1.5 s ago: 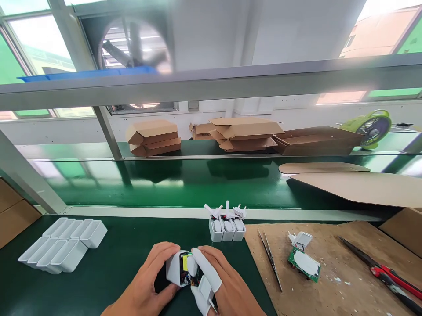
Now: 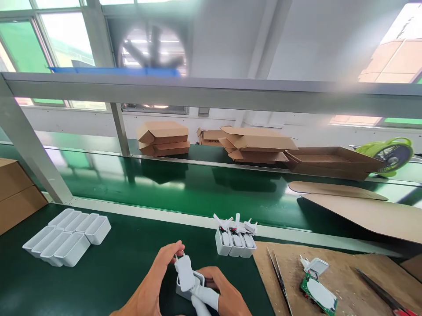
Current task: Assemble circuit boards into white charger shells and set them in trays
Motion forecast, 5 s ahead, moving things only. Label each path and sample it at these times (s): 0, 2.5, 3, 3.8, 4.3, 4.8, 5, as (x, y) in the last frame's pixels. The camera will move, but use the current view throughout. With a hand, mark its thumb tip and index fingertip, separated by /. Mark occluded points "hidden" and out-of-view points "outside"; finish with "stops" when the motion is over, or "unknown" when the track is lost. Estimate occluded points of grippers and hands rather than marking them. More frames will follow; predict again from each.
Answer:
white charger shell: (189, 286) (214, 244) stops
circuit board with plug cap: (186, 274) (214, 234) stops
white charger shell: (98, 229) (98, 229) (98, 229) (177, 270) (179, 276) (174, 272) (177, 272)
circuit board with plug cap: (319, 292) (319, 292) (319, 292) (319, 292) (325, 305) (201, 297) (200, 296)
left hand: outside/(179, 242) (215, 253)/(204, 226) (166, 251)/(173, 225) (176, 278)/(178, 273) (176, 279)/(181, 251) (172, 281)/(177, 249) (175, 283)/(178, 247)

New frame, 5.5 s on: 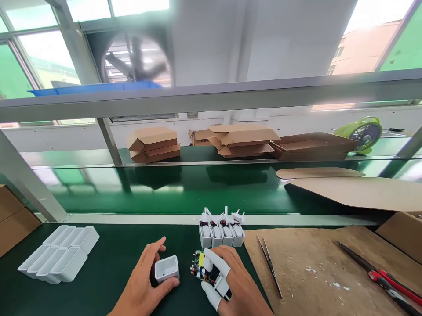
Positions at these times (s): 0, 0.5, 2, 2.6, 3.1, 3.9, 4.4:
white charger shell: (167, 269) (177, 282) (177, 283) (185, 284) stops
circuit board with plug cap: (203, 266) (192, 283) (191, 282) (183, 289) (178, 281) stops
left hand: (169, 277)/(164, 240) (178, 294)/(182, 257) (172, 287)/(188, 260) (188, 301)/(193, 263) (187, 309)/(174, 244) (179, 284)/(179, 277) (180, 281)/(177, 277)
right hand: (215, 276)/(204, 254) (206, 301)/(199, 263) (210, 303)/(193, 272) (206, 297)/(191, 270) (204, 293)/(189, 285) (205, 304)/(185, 290) (198, 301)/(183, 284)

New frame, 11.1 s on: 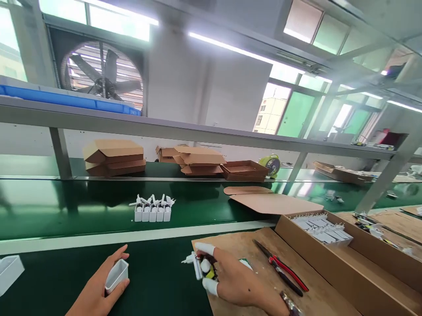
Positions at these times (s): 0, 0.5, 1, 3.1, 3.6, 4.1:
white charger shell: (117, 276) (119, 276) (121, 284) (128, 291) stops
circuit board with plug cap: (207, 267) (164, 266) (163, 269) hidden (142, 288) (142, 284)
left hand: (124, 271)/(125, 247) (122, 284)/(124, 250) (120, 298)/(127, 254) (124, 294)/(139, 263) (127, 297)/(140, 266) (129, 293)/(139, 266)
right hand: (209, 285)/(194, 252) (165, 286)/(156, 255) (170, 286)/(163, 254) unknown

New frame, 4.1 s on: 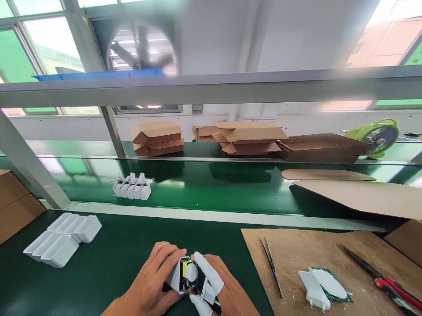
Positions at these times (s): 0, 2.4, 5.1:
white charger shell: (176, 275) (189, 274) (224, 237)
circuit board with plug cap: (190, 275) (182, 270) (225, 227)
white charger shell: (88, 228) (88, 228) (175, 254)
left hand: (178, 276)/(186, 253) (177, 268)/(178, 269) (166, 250)/(168, 255)
right hand: (203, 295)/(190, 250) (204, 292)/(189, 268) (212, 266)/(202, 253)

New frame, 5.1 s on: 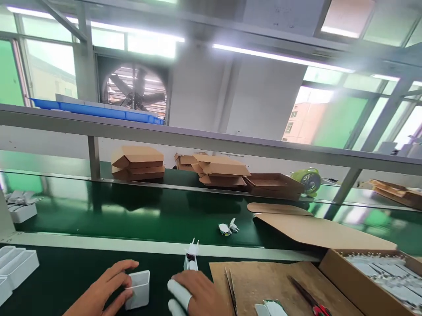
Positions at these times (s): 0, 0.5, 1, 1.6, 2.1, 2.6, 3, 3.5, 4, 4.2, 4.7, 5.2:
white charger shell: (137, 290) (133, 287) (129, 285) (125, 302) (138, 307) (137, 309) (136, 308) (137, 305) (146, 309) (142, 309) (146, 308) (143, 310)
circuit board with plug cap: (227, 229) (220, 228) (205, 255) (157, 311) (153, 304) (151, 311) (150, 308) (151, 304) outside outside (146, 297) (131, 314)
right hand: (174, 300)/(166, 286) (224, 240)/(217, 231) (212, 250)/(207, 246) outside/(164, 291) outside/(162, 293) outside/(156, 296) outside/(155, 293) outside/(157, 293) outside/(148, 307) outside/(143, 311) outside outside

